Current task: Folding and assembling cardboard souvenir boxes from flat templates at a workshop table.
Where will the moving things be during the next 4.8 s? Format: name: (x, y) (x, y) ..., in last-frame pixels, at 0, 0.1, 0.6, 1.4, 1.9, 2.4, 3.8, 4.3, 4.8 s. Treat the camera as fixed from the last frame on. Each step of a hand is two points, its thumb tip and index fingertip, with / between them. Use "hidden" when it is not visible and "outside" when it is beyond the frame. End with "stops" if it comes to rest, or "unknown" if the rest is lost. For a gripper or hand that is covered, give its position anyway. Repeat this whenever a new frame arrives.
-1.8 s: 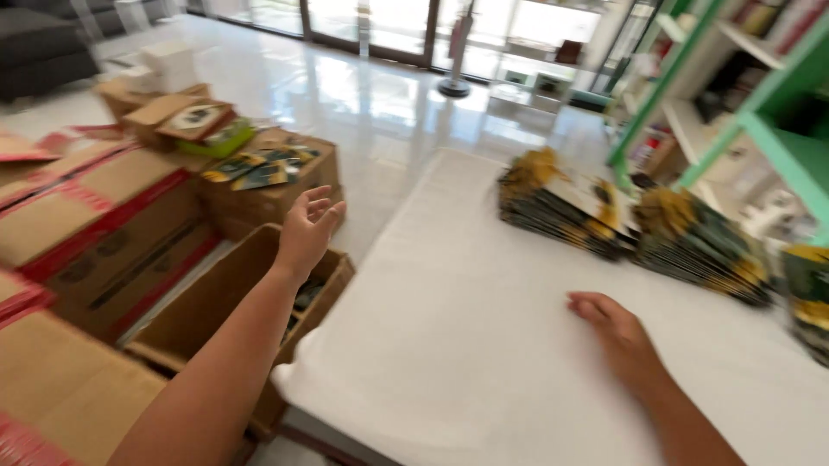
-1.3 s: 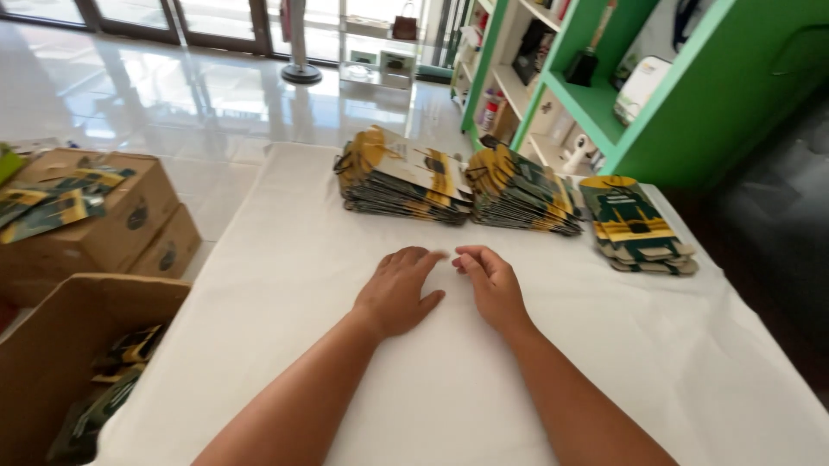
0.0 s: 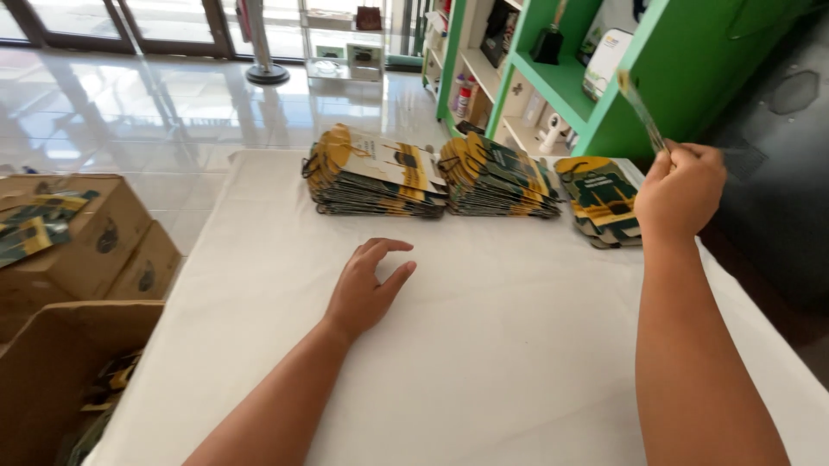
green and gold foldable souvenir box with black cord: (644, 114) (599, 115) (384, 257) (395, 232) (397, 234) (400, 245) (417, 250) (407, 252) (403, 245)
left hand: (410, 264)/(411, 250) (395, 253)/(396, 239) (370, 243)/(373, 235) (369, 238)/(372, 224) (368, 242)/(373, 223) (402, 272)/(379, 202) (426, 285)/(394, 211) (392, 253)/(393, 238) (383, 248)/(390, 245)
right hand: (667, 154)/(666, 146) (619, 143)/(634, 181) (444, 241)/(430, 260) (432, 237)/(416, 238) (434, 244)/(423, 217) (421, 248)/(415, 204) (442, 239)/(442, 208) (425, 251)/(424, 218) (436, 243)/(424, 237)

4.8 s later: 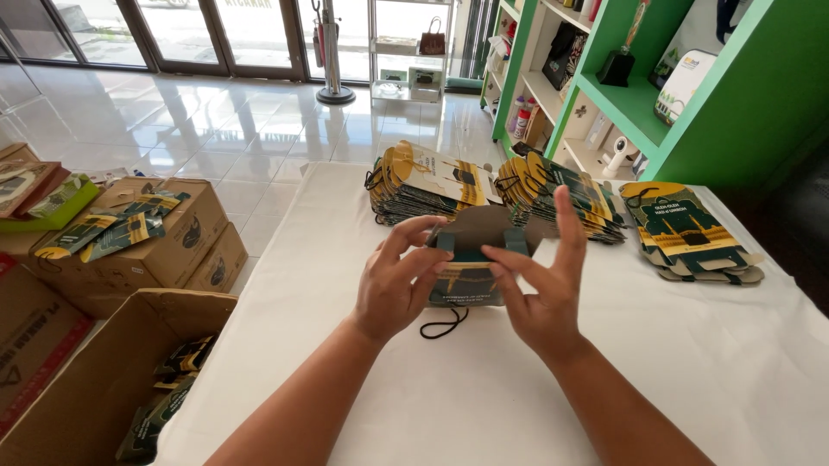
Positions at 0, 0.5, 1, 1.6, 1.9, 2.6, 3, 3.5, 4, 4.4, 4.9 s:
left hand: (444, 262)/(450, 259) (429, 249)/(432, 249) (423, 246)/(427, 247) (473, 282)/(475, 248) (476, 290)/(475, 251) (460, 272)/(469, 254) (467, 275)/(472, 267) (458, 270)/(463, 264) (461, 281)/(464, 263) (436, 260)/(414, 202) (451, 265)/(435, 221)
right hand: (497, 260)/(485, 253) (506, 254)/(497, 244) (506, 256)/(493, 241) (469, 292)/(495, 246) (483, 282)/(491, 244) (489, 271)/(487, 254) (484, 276)/(475, 269) (495, 264)/(492, 261) (469, 296)/(497, 262) (486, 279)/(511, 253) (527, 248)/(517, 221)

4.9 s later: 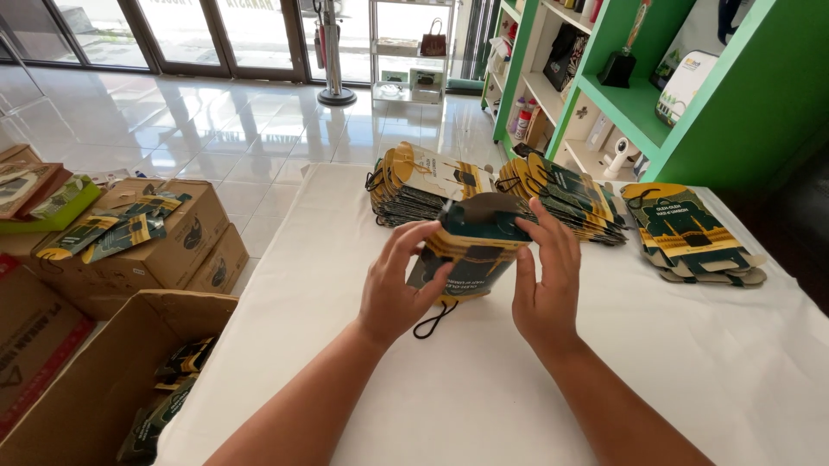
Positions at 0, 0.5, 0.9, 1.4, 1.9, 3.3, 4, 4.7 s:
green and gold foldable souvenir box with black cord: (469, 252) (475, 261) (473, 268) (471, 270) (470, 268) (473, 258) (474, 262) (488, 273)
left hand: (451, 266)/(434, 222) (478, 305)/(472, 268) (485, 311)/(490, 276) (478, 310)/(479, 267) (463, 288)/(459, 268) (465, 278)/(444, 241) (457, 282)/(450, 244) (474, 300)/(473, 266)
right hand: (527, 248)/(516, 221) (505, 262)/(493, 238) (498, 286)/(484, 253) (481, 285)/(493, 255) (485, 285)/(481, 272) (534, 262)/(535, 221) (504, 256)/(520, 249) (477, 276)/(486, 270)

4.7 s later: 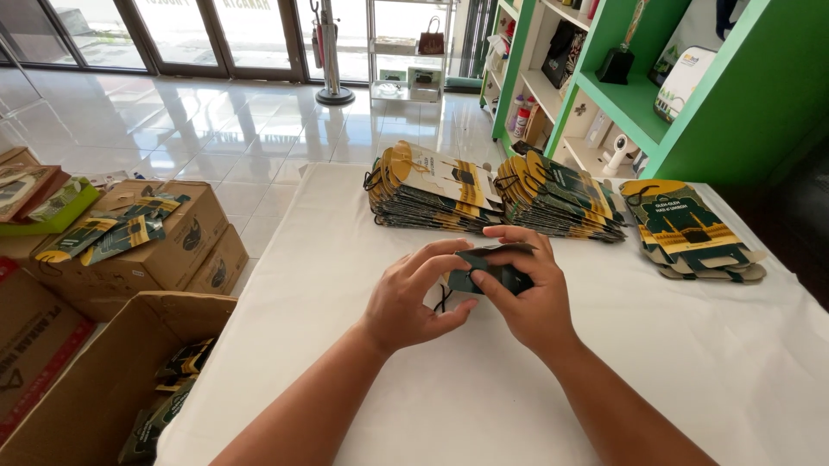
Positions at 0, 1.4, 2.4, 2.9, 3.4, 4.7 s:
green and gold foldable souvenir box with black cord: (484, 272) (482, 272) (466, 265) (466, 265) (453, 254) (461, 245)
left hand: (471, 298)/(470, 265) (469, 293)/(465, 273) (468, 280)/(468, 261) (476, 282)/(473, 271) (459, 264)/(456, 262) (442, 258)/(437, 238)
right hand: (474, 274)/(483, 269) (477, 279)/(487, 285) (480, 276)/(478, 252) (479, 273)/(478, 254) (472, 284)/(470, 257) (493, 264)/(498, 247)

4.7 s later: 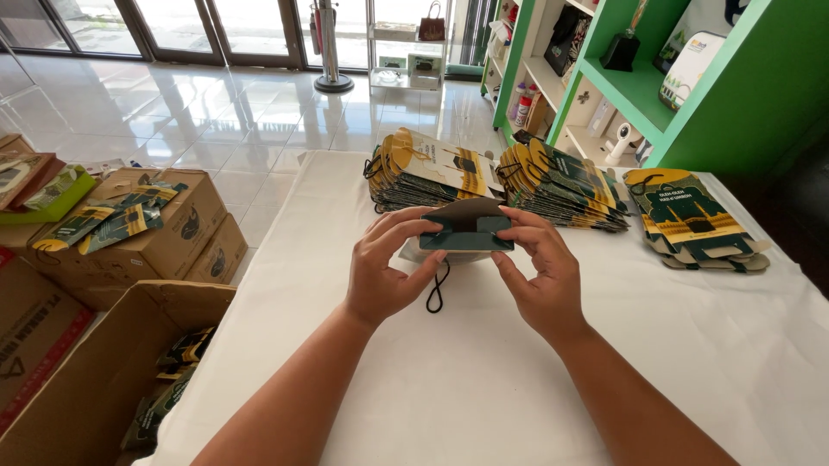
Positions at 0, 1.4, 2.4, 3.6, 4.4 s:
green and gold foldable souvenir box with black cord: (462, 234) (482, 271) (462, 245) (476, 260) (470, 253)
left hand: (444, 248)/(439, 227) (477, 329)/(487, 287) (470, 290)/(455, 251) (479, 309)/(469, 271) (475, 287)/(455, 209)
right hand: (495, 254)/(501, 237) (518, 247)/(504, 227) (500, 257)/(495, 220) (488, 258)/(484, 243) (478, 272)/(484, 223)

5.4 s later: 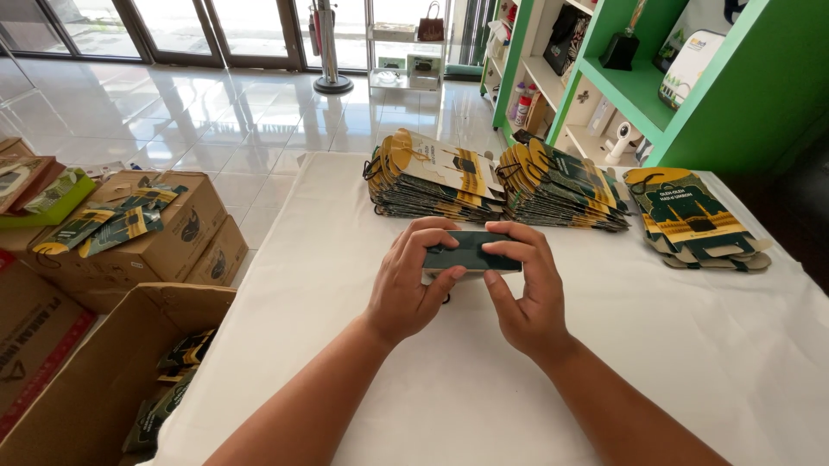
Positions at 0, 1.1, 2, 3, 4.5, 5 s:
green and gold foldable souvenir box with black cord: (469, 255) (458, 237) (462, 248) (473, 258) (458, 260) (458, 261)
left hand: (463, 266)/(451, 245) (445, 249)/(427, 202) (460, 266)/(426, 202) (479, 309)/(455, 206) (478, 288)/(433, 216) (443, 251)/(450, 227)
right hand: (491, 269)/(487, 248) (493, 255)/(543, 198) (470, 273)/(476, 236) (494, 272)/(489, 283) (491, 260)/(489, 232) (492, 258)/(485, 228)

